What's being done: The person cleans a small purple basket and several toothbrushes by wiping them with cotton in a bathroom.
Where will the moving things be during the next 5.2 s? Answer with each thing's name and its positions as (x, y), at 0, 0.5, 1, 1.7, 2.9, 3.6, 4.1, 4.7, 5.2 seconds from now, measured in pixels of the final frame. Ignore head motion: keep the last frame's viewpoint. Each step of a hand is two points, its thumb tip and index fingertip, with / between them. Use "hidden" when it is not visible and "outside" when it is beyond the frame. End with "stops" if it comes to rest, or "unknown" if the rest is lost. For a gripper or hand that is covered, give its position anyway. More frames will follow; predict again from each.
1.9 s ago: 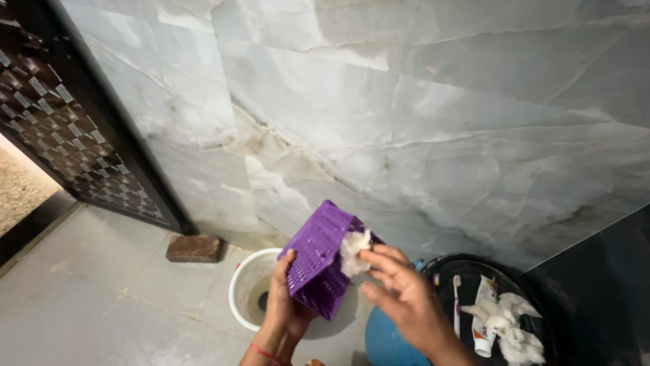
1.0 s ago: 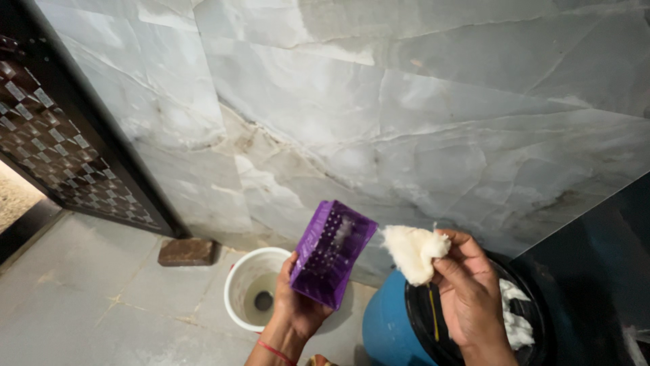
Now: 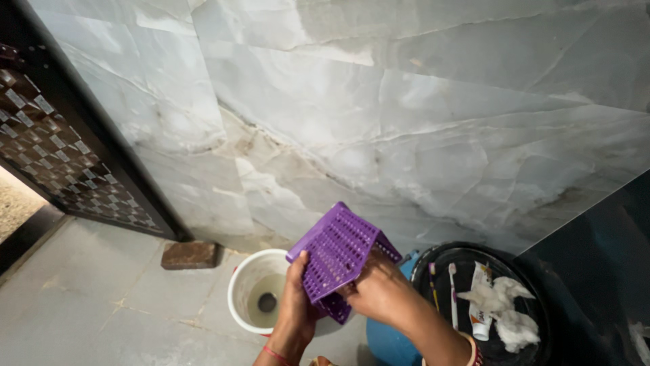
purple plastic basket: (338, 256) (341, 257) (342, 256) (315, 246) (325, 249) (303, 233) (316, 239) (327, 244) (339, 253)
small white cotton wad: hidden hidden hidden (314, 262) (324, 279) (364, 274) (366, 264) (381, 263) (369, 231)
left hand: (301, 253)/(324, 255) (304, 252)/(304, 244) (304, 250)/(300, 240) (275, 250)/(302, 241) (286, 256)/(317, 253) (288, 252)/(313, 250) (295, 260)/(325, 255) (302, 252)/(333, 251) (303, 254)/(339, 252)
right hand: (341, 278)/(335, 257) (340, 276)/(335, 255) (345, 281)/(337, 260) (362, 268)/(363, 246) (338, 297)/(321, 286) (383, 260)/(382, 252) (371, 266)/(383, 245) (391, 272)/(395, 259) (385, 264)/(384, 244)

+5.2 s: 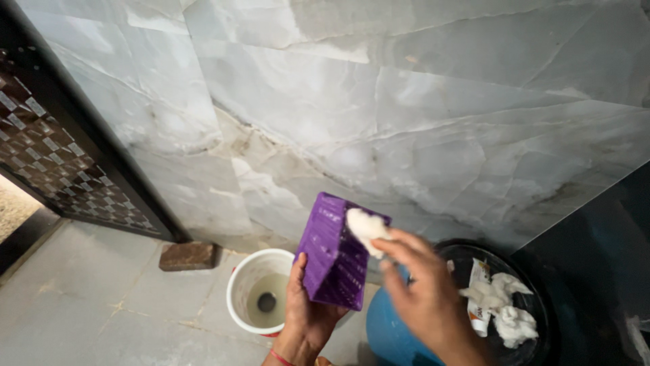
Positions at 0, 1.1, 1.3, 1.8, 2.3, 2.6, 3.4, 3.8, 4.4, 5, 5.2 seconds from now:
purple plastic basket: (337, 252) (379, 256) (368, 251) (325, 240) (353, 246) (362, 247) (335, 229) (320, 232) (284, 236) (252, 251) (244, 255)
small white cotton wad: (367, 230) hidden hidden (363, 254) hidden hidden hidden hidden (277, 264) (242, 276) (230, 275)
left hand: (301, 254)/(337, 251) (336, 252)/(329, 239) (322, 245)/(324, 235) (287, 251)/(321, 251) (317, 251)/(315, 245) (322, 248)/(318, 242) (288, 236)/(324, 230) (273, 239)/(312, 233) (236, 244)/(281, 240) (201, 256)/(252, 252) (195, 261)/(247, 258)
right hand: (384, 263)/(382, 243) (376, 298)/(372, 272) (379, 288)/(376, 257) (376, 282)/(375, 264) (319, 325)/(324, 272) (321, 326)/(330, 267) (417, 282)/(430, 260) (409, 286)/(413, 258) (363, 282)/(374, 256) (320, 301)/(333, 270) (297, 303)/(310, 281)

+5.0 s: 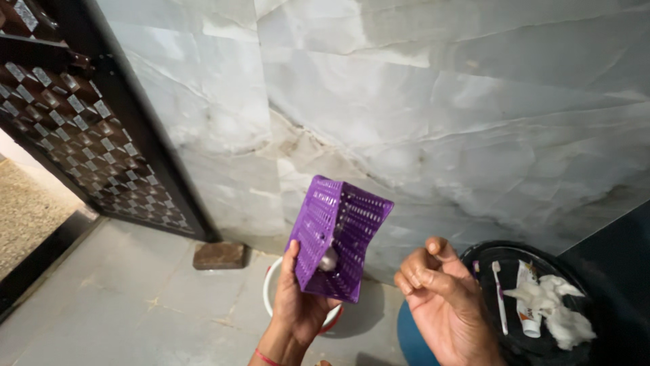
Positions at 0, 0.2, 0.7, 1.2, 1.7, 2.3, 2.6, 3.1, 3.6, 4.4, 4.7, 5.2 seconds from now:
purple plastic basket: (336, 237) (328, 240) (362, 252) (375, 244) (455, 249) (458, 247) (434, 250) (460, 247) (457, 254) (428, 257) (419, 260) (411, 268)
small white cotton wad: (328, 259) (316, 258) (353, 269) (395, 281) (606, 272) outside outside (486, 304) (487, 319) (460, 321) (454, 325) (447, 332)
large bunch of white cotton: (556, 310) (556, 310) (556, 310) (556, 310) (556, 310) (556, 310) (556, 310) (556, 310) (556, 310) (551, 299) (554, 287) (561, 295)
left hand: (293, 239)/(334, 238) (285, 244)/(329, 244) (318, 252)/(345, 255) (341, 248)/(377, 256) (421, 246)/(456, 253) (438, 256)/(455, 258) (419, 264)/(437, 269) (440, 267)/(464, 264) (444, 273)/(469, 282) (420, 275)/(442, 287) (414, 281)/(436, 285) (406, 288)/(426, 296)
right hand: (426, 277)/(430, 251) (400, 279)/(410, 260) (349, 302)/(335, 287) (430, 316)/(407, 288) (645, 284)/(643, 274) outside outside (492, 302)/(494, 299) (518, 326)/(505, 314) (569, 317)/(573, 302) (523, 304)/(556, 277) (559, 292)/(564, 282)

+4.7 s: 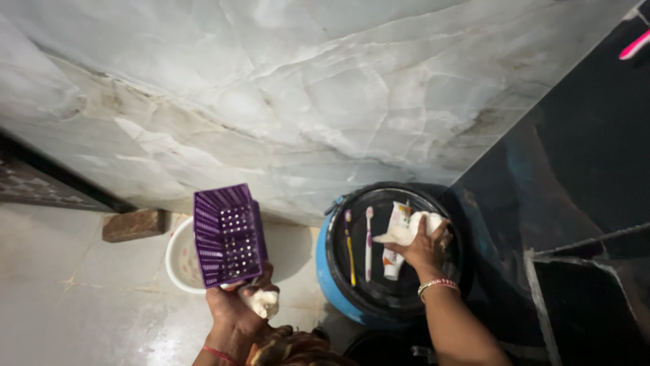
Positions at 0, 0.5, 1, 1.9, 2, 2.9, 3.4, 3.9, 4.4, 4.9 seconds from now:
purple plastic basket: (230, 236) (219, 247) (190, 251) outside outside outside outside outside outside outside
small white cotton wad: (263, 302) (254, 310) (228, 314) outside outside outside outside outside outside outside
large bunch of white cotton: (418, 228) (436, 230) (363, 207) (160, 239) (138, 240) (35, 191) outside outside outside outside
left hand: (222, 260)/(245, 262) (211, 270)/(232, 276) (184, 277)/(207, 273) outside outside outside outside outside outside outside
right hand: (388, 248)/(424, 216) (434, 228)/(442, 216) (377, 210)/(368, 201) (163, 236)/(161, 229) (137, 236)/(136, 230) (33, 187)/(30, 178) outside outside outside outside

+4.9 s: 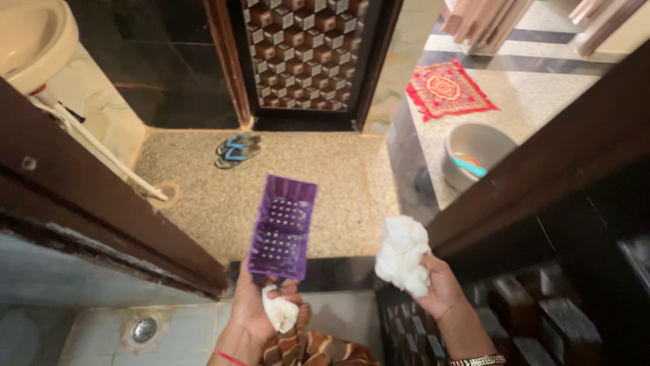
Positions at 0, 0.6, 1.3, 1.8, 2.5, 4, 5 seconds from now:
purple plastic basket: (283, 228) (281, 107) (336, 46) (394, 21) (492, 26) (622, 137) (633, 146)
small white cotton wad: (280, 311) (257, 149) (306, 69) (369, 40) (456, 29) (577, 116) (574, 214)
large bunch of white cotton: (403, 254) (403, 207) (417, 209) (431, 189) (466, 227) (508, 284) (508, 284)
left hand: (253, 249)/(269, 272) (252, 110)/(261, 124) (313, 42)/(316, 52) (373, 15)/(375, 26) (473, 14)/(474, 24) (608, 116)/(603, 130) (616, 125)/(607, 145)
right hand: (418, 254)/(404, 242) (405, 156)/(394, 153) (422, 133)/(413, 132) (462, 104)/(453, 103) (517, 123)/(511, 127) (614, 204)/(602, 208) (566, 216)/(559, 219)

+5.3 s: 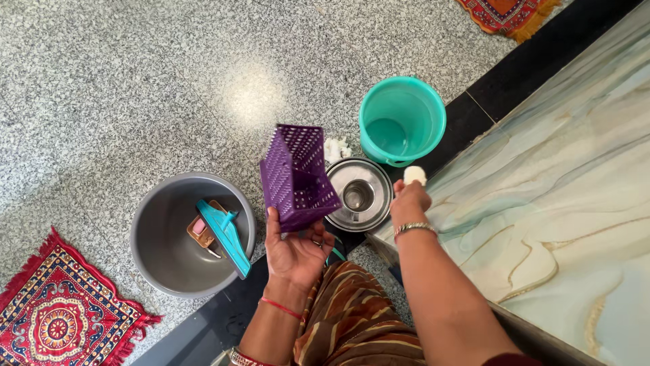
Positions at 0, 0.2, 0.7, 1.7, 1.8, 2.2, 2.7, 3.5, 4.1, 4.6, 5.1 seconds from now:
purple plastic basket: (298, 178) (312, 180) (330, 223) outside outside outside outside outside outside outside outside
small white cotton wad: (414, 176) (439, 173) (425, 205) (387, 292) (387, 292) hidden hidden hidden hidden hidden hidden
left hand: (268, 210)/(303, 209) (278, 211)/(312, 210) (293, 232)/(326, 227) outside outside outside outside outside outside outside outside
right hand: (418, 179)/(411, 183) (441, 168)/(429, 172) (411, 170)/(403, 174) (414, 328)/(404, 324) (428, 346)/(418, 340) outside outside outside outside outside outside

